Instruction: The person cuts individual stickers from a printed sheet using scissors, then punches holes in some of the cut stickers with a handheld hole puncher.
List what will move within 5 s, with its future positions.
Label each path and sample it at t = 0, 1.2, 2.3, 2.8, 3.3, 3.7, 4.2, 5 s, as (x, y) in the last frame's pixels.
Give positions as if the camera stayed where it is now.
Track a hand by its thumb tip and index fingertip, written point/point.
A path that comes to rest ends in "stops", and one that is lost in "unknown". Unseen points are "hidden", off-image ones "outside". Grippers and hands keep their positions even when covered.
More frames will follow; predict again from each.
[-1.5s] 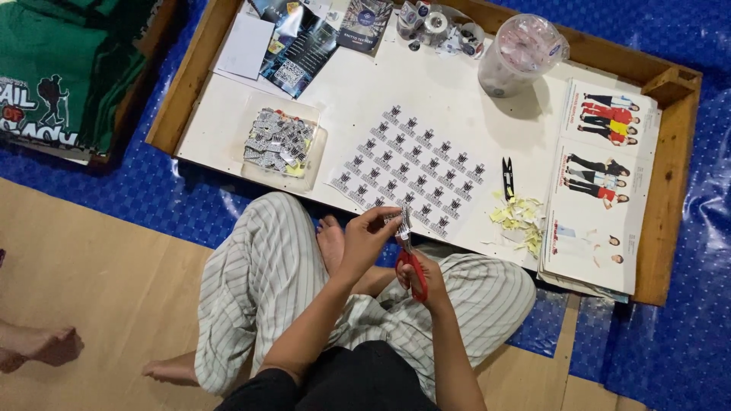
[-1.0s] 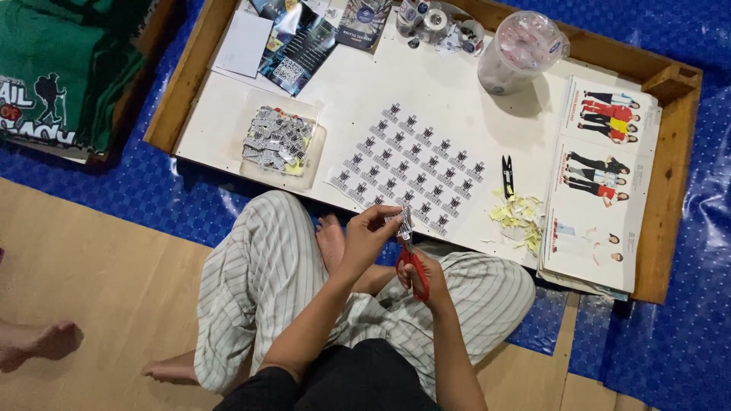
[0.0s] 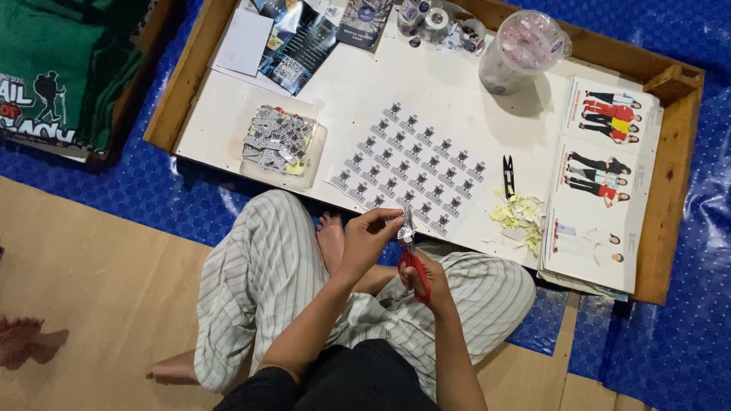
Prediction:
red-handled scissors: (411, 258) (414, 256) (414, 255) (414, 256) (414, 253) (416, 247) (450, 239) (489, 236)
small cut-out sticker: (405, 229) (407, 228) (413, 231) (413, 230) (411, 228) (413, 223) (459, 211) (295, 131)
left hand: (405, 221)/(404, 212) (403, 224)/(404, 215) (409, 226)/(407, 215) (409, 225)/(406, 215) (408, 223)/(405, 213) (411, 217)/(409, 207) (458, 208)/(455, 200) (305, 130)/(285, 123)
right hand: (402, 265)/(403, 278) (405, 262)/(406, 272) (412, 262)/(405, 270) (412, 263)/(405, 273) (408, 259)/(405, 273) (410, 252)/(408, 266) (456, 228)/(449, 241) (487, 230)/(481, 224)

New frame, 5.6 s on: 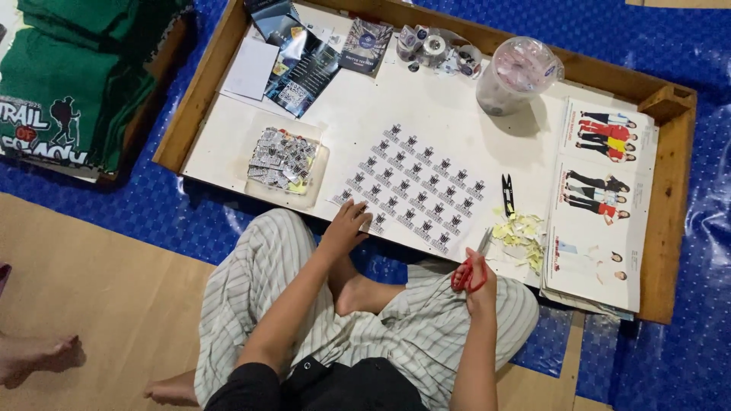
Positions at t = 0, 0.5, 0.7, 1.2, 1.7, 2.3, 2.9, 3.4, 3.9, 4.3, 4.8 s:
red-handled scissors: (475, 263) (434, 268) (434, 268) (431, 268) (443, 267) (428, 278) (397, 274) (395, 264) stops
printed sticker sheet: (413, 187) (414, 188) (412, 190) (391, 182) (392, 191) (404, 211) (412, 214) stops
left hand: (366, 237)/(369, 215) (374, 238)/(372, 224) (381, 235)/(376, 231) (349, 206)/(347, 203) (342, 206)/(336, 187) (356, 213)/(353, 195) (370, 225)/(370, 199) (376, 228)/(376, 202) stops
right hand: (481, 252)/(468, 251) (428, 264)/(422, 261) (428, 263)/(421, 263) (424, 263)/(417, 269) (428, 267)/(433, 254) (415, 274)/(424, 257) (388, 272)/(387, 267) (389, 262)/(388, 258) (389, 254)/(389, 251) (388, 257)/(391, 251) (387, 260)/(394, 252)

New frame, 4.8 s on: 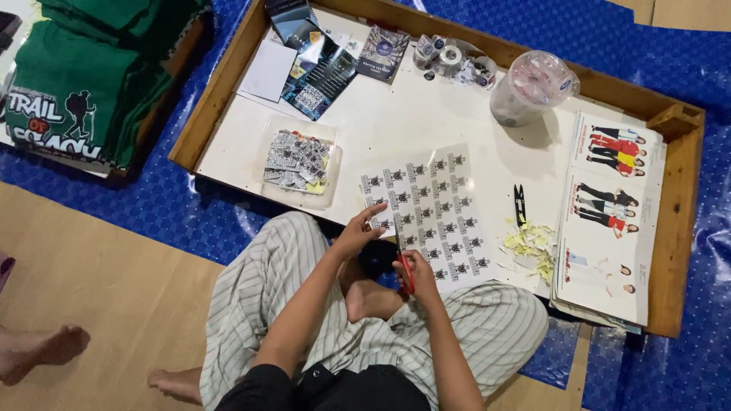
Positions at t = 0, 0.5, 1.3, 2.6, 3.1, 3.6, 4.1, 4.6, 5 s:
printed sticker sheet: (426, 215) (427, 212) (418, 216) (404, 177) (409, 181) (410, 180) (420, 188) stops
left hand: (385, 231)/(386, 204) (383, 233)/(386, 203) (370, 218)/(368, 197) (383, 234)/(385, 231) (387, 241)/(393, 240) stops
right hand: (394, 263)/(401, 255) (396, 254)/(403, 249) (389, 266)/(398, 255) (400, 267)/(395, 271) (403, 261)/(398, 262) stops

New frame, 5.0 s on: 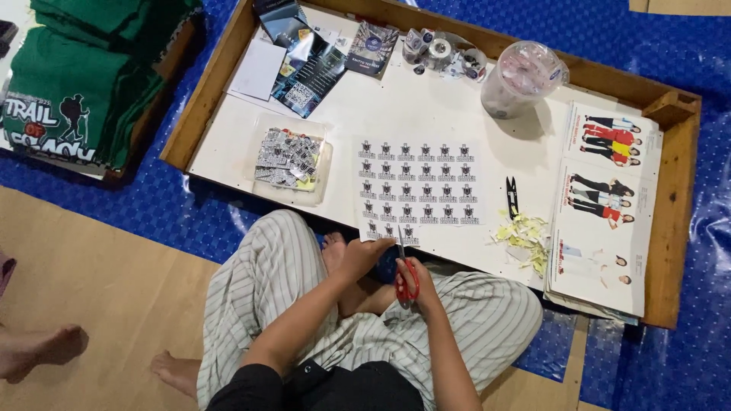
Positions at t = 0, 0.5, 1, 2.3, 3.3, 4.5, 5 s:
red-handled scissors: (404, 267) (403, 265) (404, 264) (420, 234) (410, 257) (397, 280) (400, 280)
printed sticker sheet: (418, 187) (419, 186) (419, 185) (440, 198) (418, 183) stops
small cut-out sticker: hidden hidden hidden hidden (398, 264) (377, 234) (382, 238)
left hand: (384, 243)/(391, 242) (385, 241)/(391, 242) (386, 240)/(392, 238) (389, 240)/(389, 222) (397, 261)/(402, 253) (377, 239)/(373, 239) (380, 243)/(375, 245)
right hand: (400, 260)/(396, 264) (398, 261)/(397, 262) (400, 257)/(396, 262) (408, 238)/(424, 230) (397, 264)/(409, 249) (384, 295)/(389, 272) (389, 284)/(390, 272)

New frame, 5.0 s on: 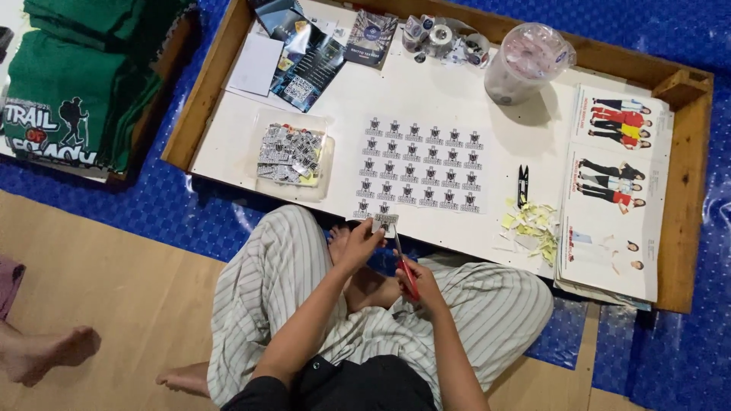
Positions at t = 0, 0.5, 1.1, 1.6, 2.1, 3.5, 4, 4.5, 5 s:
right hand: (394, 271)/(394, 258) (392, 272)/(392, 269) (392, 272)/(392, 262) (393, 267)/(397, 276) stops

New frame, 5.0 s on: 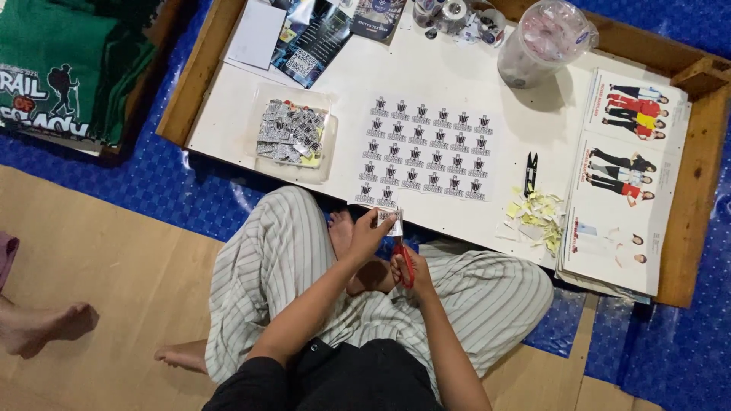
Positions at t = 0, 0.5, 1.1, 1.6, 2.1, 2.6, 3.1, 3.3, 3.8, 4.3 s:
red-handled scissors: (403, 251) (403, 250) (490, 209) (488, 214) stops
small cut-out sticker: (389, 220) (387, 219) (354, 201) (353, 201) (352, 203) (360, 206) (404, 209) (409, 217) (420, 230) (419, 233)
small black snips: (530, 174) (530, 174) (530, 174) (530, 174) (526, 172) (569, 165) (471, 223) (432, 246) (439, 253) (439, 258)
left hand: (398, 218)/(393, 221) (392, 216)/(388, 218) (355, 194)/(356, 195) (354, 196)/(354, 196) (354, 197)/(354, 197) (361, 200)/(360, 200) (410, 206)/(408, 203) (415, 212)/(414, 211) (425, 227)/(421, 228) (427, 230)/(420, 232)
right hand: (395, 250)/(396, 264) (392, 252)/(392, 258) (480, 218)/(505, 202) (484, 217)/(503, 204) (514, 181)/(535, 175) (559, 164)/(564, 164) (474, 221)/(453, 223) (434, 241)/(409, 253) (439, 242)/(411, 261) (439, 243)/(415, 264)

